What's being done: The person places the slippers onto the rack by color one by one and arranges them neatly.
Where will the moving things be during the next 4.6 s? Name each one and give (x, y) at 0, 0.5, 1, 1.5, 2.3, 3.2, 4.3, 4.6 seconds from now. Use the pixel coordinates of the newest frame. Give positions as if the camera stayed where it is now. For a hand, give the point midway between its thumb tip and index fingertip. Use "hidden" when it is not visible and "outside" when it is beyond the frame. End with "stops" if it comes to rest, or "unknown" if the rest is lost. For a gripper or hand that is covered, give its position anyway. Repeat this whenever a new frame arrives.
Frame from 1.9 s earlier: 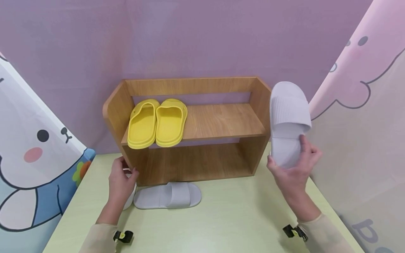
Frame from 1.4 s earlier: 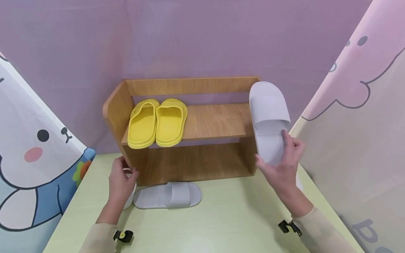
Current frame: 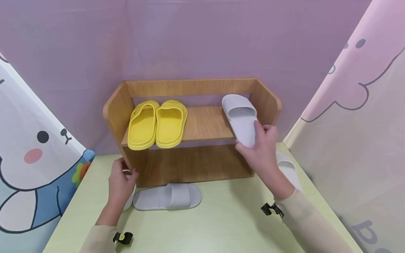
right hand: (244, 132) (243, 130) (242, 129) (242, 130) (241, 130) (256, 137) (265, 154) (262, 156)

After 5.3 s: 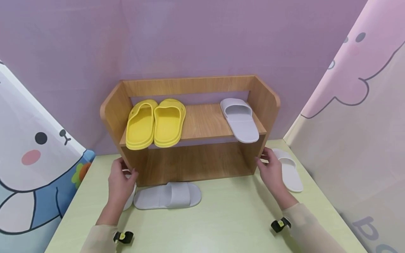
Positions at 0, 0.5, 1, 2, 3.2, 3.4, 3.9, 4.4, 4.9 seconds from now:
light gray slipper: (168, 196) (168, 196) (168, 196) (168, 196) (177, 195) (180, 194) (189, 183) (192, 176) (193, 166)
left hand: (129, 164) (129, 166) (132, 182) (154, 198) (160, 202) (163, 198) (168, 191) (170, 185) (169, 176)

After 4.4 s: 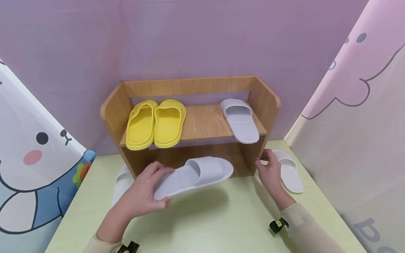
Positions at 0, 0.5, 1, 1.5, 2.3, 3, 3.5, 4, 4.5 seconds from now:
light gray slipper: (192, 176) (193, 167) (192, 149) (191, 133) (198, 120) (201, 120) (204, 122) (209, 121) (213, 122)
left hand: (170, 186) (169, 177) (170, 163) (173, 147) (189, 131) (193, 134) (197, 139) (206, 139) (213, 141)

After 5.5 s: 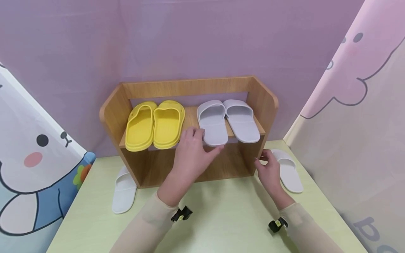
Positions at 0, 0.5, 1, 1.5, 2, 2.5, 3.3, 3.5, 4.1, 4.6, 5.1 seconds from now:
left hand: (211, 142) (204, 153) (182, 168) (158, 177) (143, 178) (134, 182) (125, 187) (124, 188) (125, 192) (123, 193) (119, 193)

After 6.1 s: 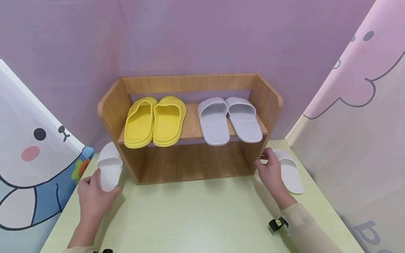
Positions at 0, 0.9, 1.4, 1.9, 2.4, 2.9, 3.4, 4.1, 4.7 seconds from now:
white slipper: (110, 167) (100, 158) (95, 152) (87, 148) (86, 150) (86, 152) (102, 151) (129, 152) (158, 157)
left hand: (106, 178) (99, 172) (94, 167) (89, 165) (87, 170) (87, 173) (102, 170) (123, 171) (146, 174)

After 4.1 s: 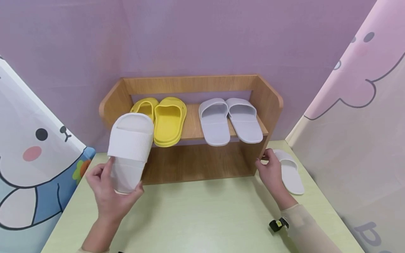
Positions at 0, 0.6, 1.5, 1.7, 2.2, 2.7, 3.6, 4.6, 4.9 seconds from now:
white slipper: (130, 152) (158, 157) (180, 170) (183, 173) (181, 174) (174, 167) (167, 161) stops
left hand: (124, 171) (147, 175) (166, 186) (168, 187) (170, 187) (166, 180) (162, 171) (165, 172) (166, 173)

